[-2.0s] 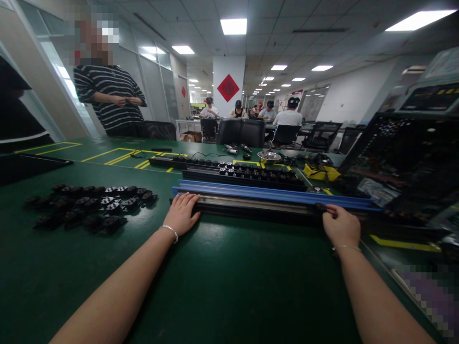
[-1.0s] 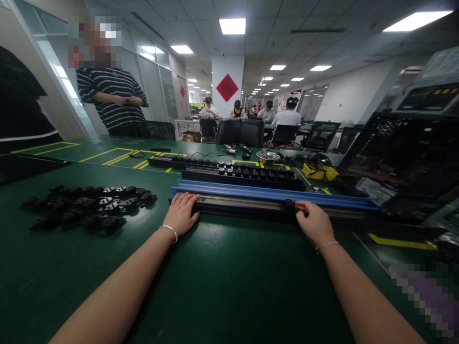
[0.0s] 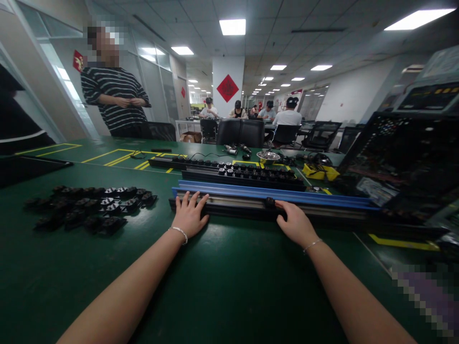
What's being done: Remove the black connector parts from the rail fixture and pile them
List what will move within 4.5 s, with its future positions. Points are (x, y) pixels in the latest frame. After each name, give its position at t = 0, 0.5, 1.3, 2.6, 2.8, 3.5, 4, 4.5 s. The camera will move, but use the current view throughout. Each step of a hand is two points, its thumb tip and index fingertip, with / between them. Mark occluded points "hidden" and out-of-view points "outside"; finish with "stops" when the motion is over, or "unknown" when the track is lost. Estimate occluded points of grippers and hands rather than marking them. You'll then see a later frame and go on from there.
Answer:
small black connector: (270, 204) (259, 202) (256, 202) (238, 199) (234, 199) (220, 198) (211, 197) (200, 196)
left hand: (206, 215)/(207, 196) (244, 228)/(254, 209) (257, 220)/(263, 203) (239, 220)/(244, 200) (235, 220)/(240, 200) (221, 217)/(226, 198) (211, 214)/(216, 197) (201, 212)/(206, 196)
right hand: (281, 215)/(274, 202) (271, 220)/(264, 201) (279, 220)/(271, 201) stops

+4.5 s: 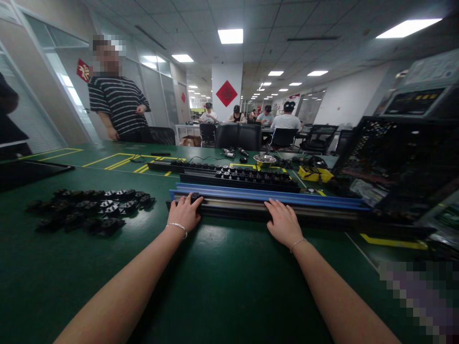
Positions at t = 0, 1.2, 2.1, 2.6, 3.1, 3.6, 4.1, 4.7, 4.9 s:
small black connector: (196, 198) (174, 196) (152, 204) stops
small black connector: hidden hidden hidden hidden hidden (364, 212) (349, 211) (338, 210) (333, 210)
left hand: (198, 213)/(202, 198) (177, 210)/(181, 195) (162, 211)/(156, 207) (226, 210)/(226, 197) (229, 213)/(229, 202) stops
right hand: (273, 220)/(265, 203) (272, 220)/(265, 203) (272, 220)/(265, 203) (274, 215)/(268, 205) (352, 209)/(380, 205) (354, 210)/(370, 208) (344, 206)/(349, 208) (335, 209)/(340, 206) (331, 208)/(333, 205)

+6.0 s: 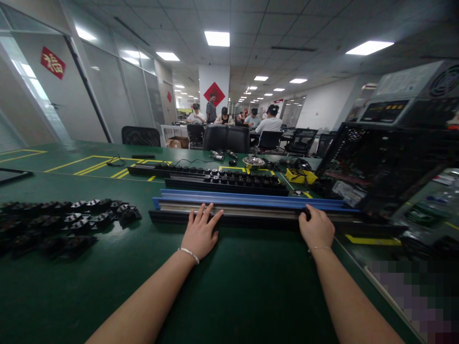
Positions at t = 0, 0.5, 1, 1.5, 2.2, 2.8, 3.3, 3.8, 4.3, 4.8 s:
small black connector: (306, 213) (303, 214) (289, 212) (283, 212) (267, 212) (258, 212) (248, 210) (235, 209) (233, 208) (227, 208)
right hand: (305, 213)/(307, 206) (302, 214)/(303, 205) (289, 214)/(287, 205) (284, 214)/(281, 206) (269, 217)/(266, 205) (259, 220)/(258, 204) (250, 224)/(250, 205) (244, 233)/(239, 208) (257, 228)/(251, 207) (259, 227)/(253, 208)

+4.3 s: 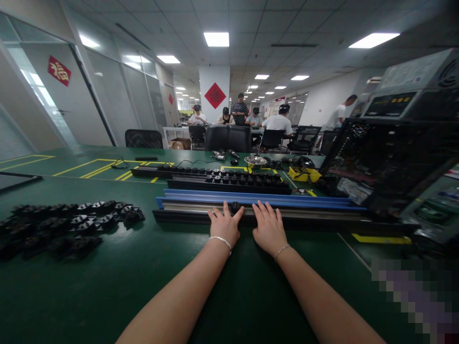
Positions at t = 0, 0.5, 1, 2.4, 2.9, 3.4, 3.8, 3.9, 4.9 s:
small black connector: (235, 207) (229, 207) (219, 207) (191, 205) (175, 204) (164, 203) (158, 204) (156, 204) (112, 230)
left hand: (239, 233)/(243, 208) (232, 227)/(236, 208) (222, 226)/(226, 207) (196, 222)/(198, 205) (180, 221)/(183, 204) (170, 220)/(171, 203) (164, 220)/(165, 203) (162, 220)/(163, 203) (121, 239)/(120, 230)

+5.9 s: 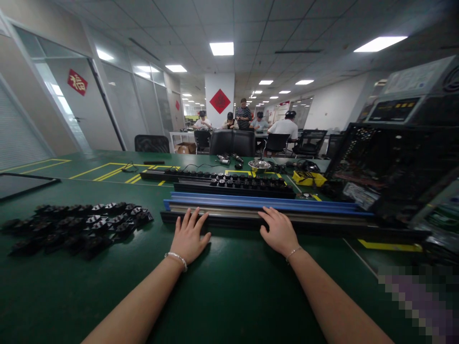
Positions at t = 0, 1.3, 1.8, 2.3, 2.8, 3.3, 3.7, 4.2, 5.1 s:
small black connector: hidden (371, 220) (368, 219) (358, 219) (348, 218) (338, 219) (323, 219) (321, 219) (310, 218)
right hand: (264, 225)/(259, 213) (360, 217)/(375, 215) (364, 217)/(369, 214) (354, 216)/(357, 214) (345, 218)/(346, 213) (339, 223)/(337, 211) (324, 224)/(322, 210) (323, 225)/(321, 211) (314, 224)/(311, 211)

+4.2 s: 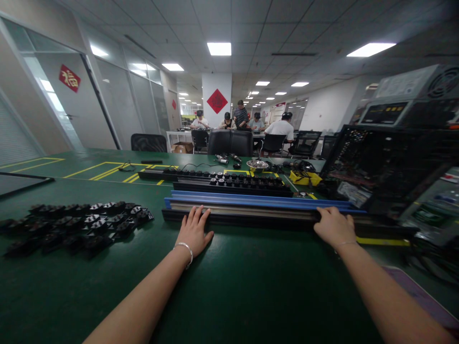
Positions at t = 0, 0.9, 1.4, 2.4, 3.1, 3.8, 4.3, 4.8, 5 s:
small black connector: (317, 216) (307, 215) (303, 215) (294, 215) (289, 215) (278, 211) (279, 212) (268, 211) (268, 210)
right hand: (319, 222)/(317, 208) (311, 221)/(308, 208) (307, 222)/(306, 208) (296, 223)/(294, 207) (291, 224)/(290, 207) (278, 227)/(273, 209) (277, 230)/(269, 213) (272, 231)/(263, 213) (271, 231)/(263, 213)

